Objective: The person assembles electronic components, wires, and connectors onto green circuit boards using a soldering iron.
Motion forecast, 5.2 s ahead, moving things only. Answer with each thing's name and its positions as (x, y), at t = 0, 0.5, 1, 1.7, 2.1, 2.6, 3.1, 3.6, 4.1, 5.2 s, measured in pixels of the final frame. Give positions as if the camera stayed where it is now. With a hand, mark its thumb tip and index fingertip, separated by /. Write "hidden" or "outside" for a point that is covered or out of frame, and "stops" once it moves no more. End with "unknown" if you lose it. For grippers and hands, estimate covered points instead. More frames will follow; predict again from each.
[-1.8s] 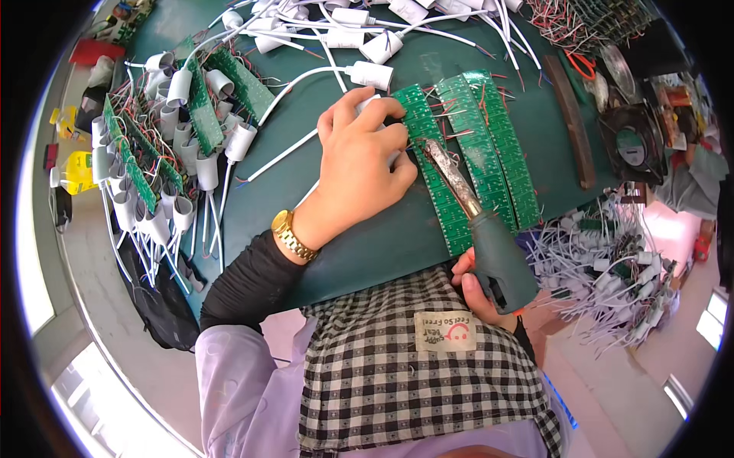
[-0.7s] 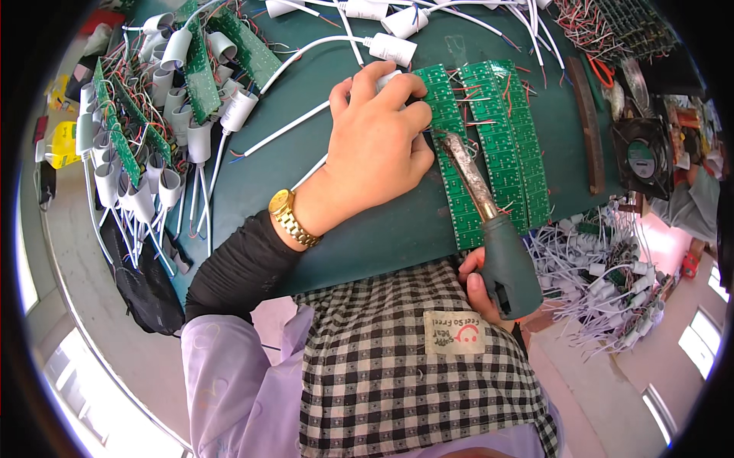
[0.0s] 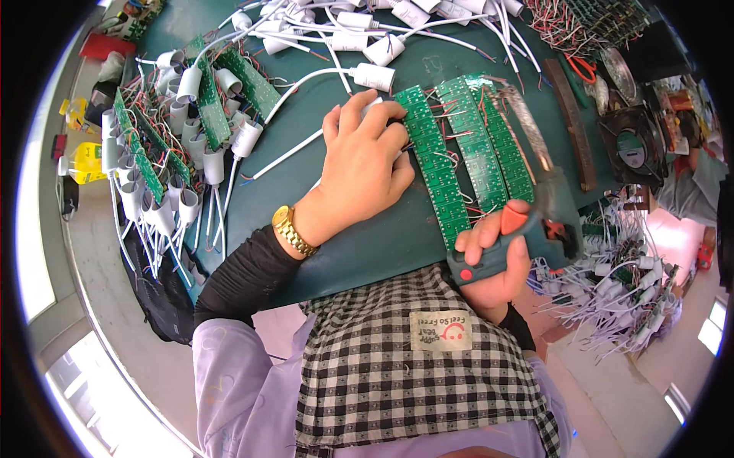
green soldering gun: (550, 215) (546, 217) (548, 224) (551, 227) (552, 230) (552, 228) (549, 223) (552, 235) (513, 264) (524, 268)
white connector with cable: (384, 49) (394, 43) (350, 5) (211, 93) (399, 188) (398, 220) (392, 222) (394, 181) (392, 160) (400, 161)
left hand: (395, 157)/(397, 147) (397, 70)/(387, 58) (372, 18)/outside (158, 106)/(213, 71) (388, 199)/(396, 151) (400, 214)/(417, 206) (401, 223)/(405, 213) (401, 177)/(403, 171) (405, 159)/(402, 157) (407, 155)/(404, 153)
right hand: (525, 242)/(513, 199) (513, 241)/(513, 200) (509, 246)/(513, 206) (509, 246)/(517, 205) (512, 250)/(518, 206) (512, 251)/(518, 204) (509, 252)/(512, 203) (510, 261)/(515, 214) (471, 285)/(472, 260) (479, 288)/(485, 255)

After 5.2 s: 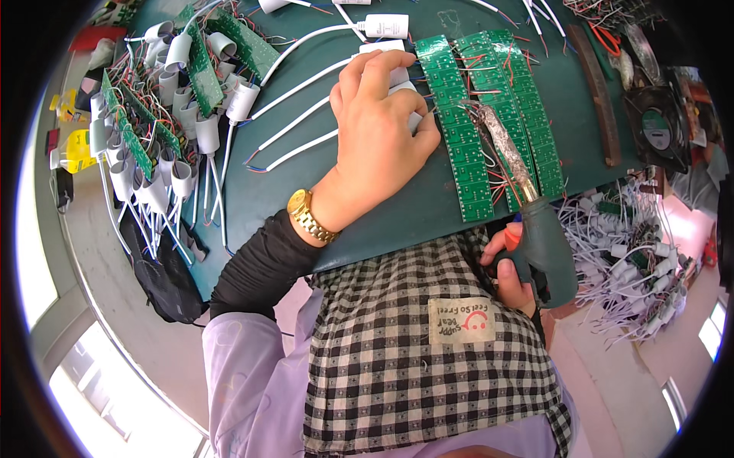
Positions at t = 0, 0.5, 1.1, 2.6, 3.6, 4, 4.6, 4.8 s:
green soldering gun: (546, 244) (541, 243) (530, 242) (563, 208) (559, 213) (551, 252) (530, 250) (529, 250)
white connector with cable: (413, 121) (411, 122) (421, 124) (438, 84) stops
white connector with cable: hidden hidden hidden hidden (421, 156) (422, 144) stops
left hand: (420, 116)/(417, 113) (418, 120)/(417, 116) (421, 124)/(421, 118) outside (423, 147)/(428, 139) (431, 141)/(430, 133) (427, 136)/(429, 132) (426, 137)/(427, 133)
right hand: (497, 263)/(505, 228) (500, 263)/(503, 237) (488, 265)/(487, 250) (515, 224)/(527, 185) (509, 240)/(519, 189) (498, 277)/(509, 225) (489, 279)/(495, 245) (489, 274)/(491, 256)

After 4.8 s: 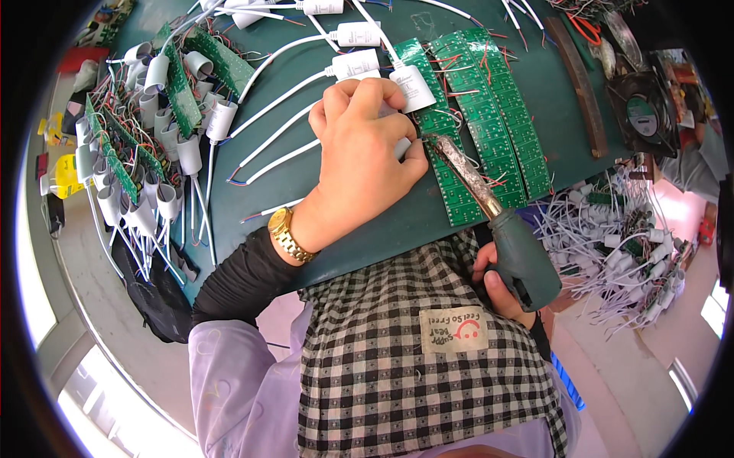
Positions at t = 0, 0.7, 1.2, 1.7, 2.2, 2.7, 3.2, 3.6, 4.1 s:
green soldering gun: (520, 250) (523, 257) (550, 258) (561, 247) (563, 253) (551, 252) (549, 254) (546, 256) (544, 271)
white connector with cable: (401, 148) (408, 146) (413, 146) (400, 143) (386, 141) stops
white connector with cable: (323, 6) (323, 6) (323, 6) (323, 6) outside (406, 174) (403, 172) (409, 169) (413, 169)
right hand: (480, 277)/(480, 258) (484, 281)/(486, 259) (506, 281)/(515, 233) (526, 278)/(530, 229) (528, 277)/(536, 236) (510, 279)/(516, 234) (506, 283)/(512, 239) (503, 284)/(507, 240) (506, 294)/(503, 260)

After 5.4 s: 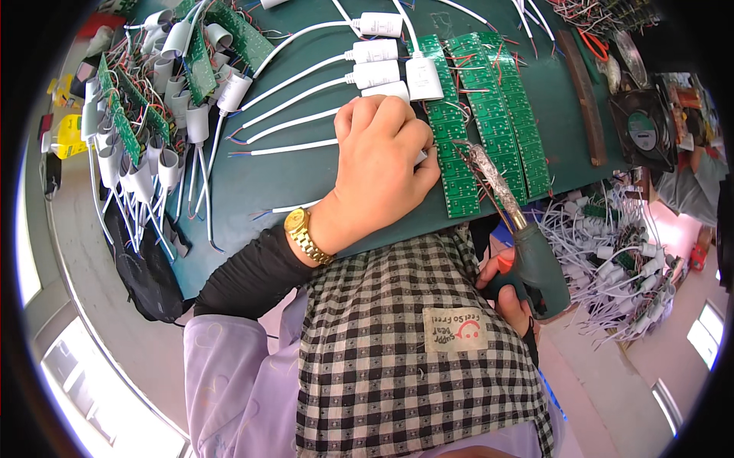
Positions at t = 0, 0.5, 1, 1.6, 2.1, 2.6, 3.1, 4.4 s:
green soldering gun: (537, 263) (532, 263) (545, 271) (555, 267) (558, 268) (559, 255) (559, 262) (554, 258)
white connector with cable: (420, 158) (423, 161) (419, 160) (407, 158) (396, 157) (396, 157) (396, 157) hidden
white connector with cable: hidden hidden hidden hidden hidden (360, 69) (377, 74) hidden
left hand: (422, 150)/(425, 143) (423, 152)/(424, 149) (417, 152)/(423, 149) (429, 163)/(434, 142) outside (270, 121)/(286, 113) (363, 92)/(366, 64) (411, 181)/(426, 179)
right hand: (503, 293)/(497, 256) (499, 290)/(491, 264) (509, 296)/(506, 254) (521, 288)/(525, 243) (520, 279)/(535, 248) (518, 271)/(533, 240) (520, 279)/(534, 245) (512, 278)/(526, 239)

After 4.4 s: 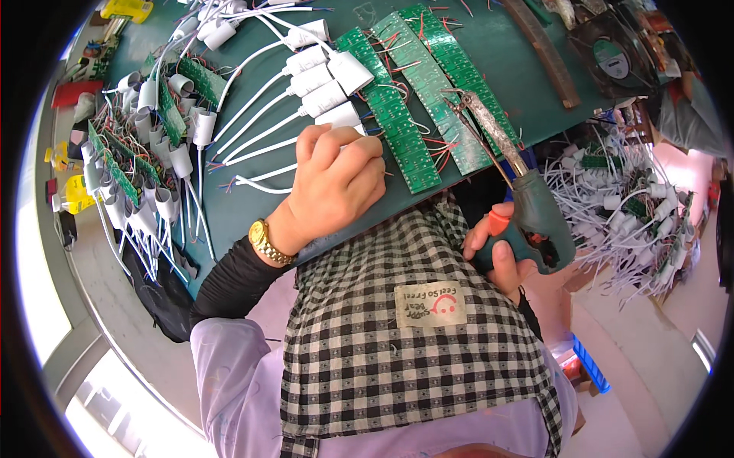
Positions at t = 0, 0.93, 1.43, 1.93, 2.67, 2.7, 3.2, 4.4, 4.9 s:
green soldering gun: (539, 214) (508, 237) (530, 241) (533, 242) (517, 241) (517, 240) (540, 238) (548, 235) (552, 221)
left hand: (372, 169)/(381, 163) (374, 160)/(381, 152) (375, 159)/(382, 151) (376, 162)/(381, 158) (383, 161)/(385, 155) (383, 160)/(385, 155) (385, 159)/(385, 153) outside (377, 194)/(403, 177)
right hand: (497, 244)/(503, 200) (475, 272)/(479, 245) (492, 272)/(486, 238) (498, 274)/(493, 226) (484, 273)/(482, 242) (485, 274)/(482, 242) (500, 268)/(498, 224) (515, 259)/(516, 220) (517, 247)/(517, 205)

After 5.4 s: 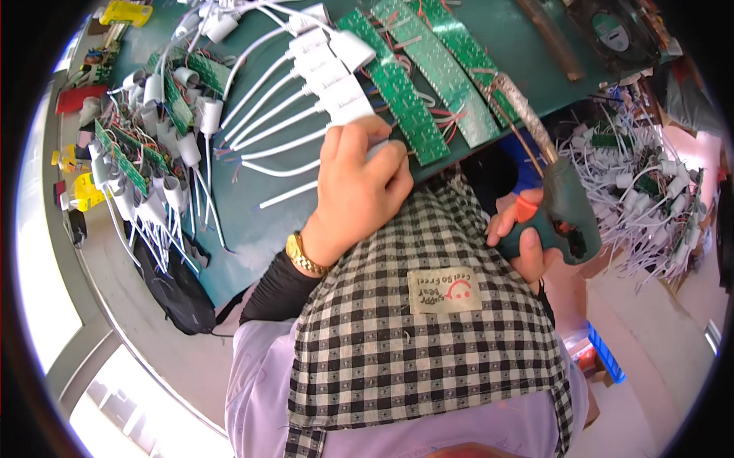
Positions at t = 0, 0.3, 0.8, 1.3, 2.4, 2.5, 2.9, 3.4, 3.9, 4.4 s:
green soldering gun: (568, 204) (573, 202) (575, 203) (571, 202) (554, 217) (552, 218) (539, 226) (535, 226) (533, 224) (556, 227)
white connector with cable: hidden hidden (375, 128) (386, 90) stops
white connector with cable: (380, 151) (350, 175) (342, 132) (333, 84) (376, 146) (378, 145) (383, 148) hidden hidden hidden
left hand: (395, 158)/(401, 149) (368, 179)/(366, 170) (335, 140)/(337, 129) (349, 74)/(352, 61) (379, 142)/(380, 138) (379, 142)/(380, 138) (383, 148)/(384, 142) (391, 144)/(384, 140) stops
right hand: (528, 233)/(529, 186) (532, 229)/(533, 185) (532, 232)/(536, 187) (534, 230)/(535, 184) (513, 250)/(506, 212) (513, 250)/(505, 215) (505, 252)/(502, 245) (504, 251)/(500, 248) (503, 251)/(499, 247) (521, 254)/(511, 224)

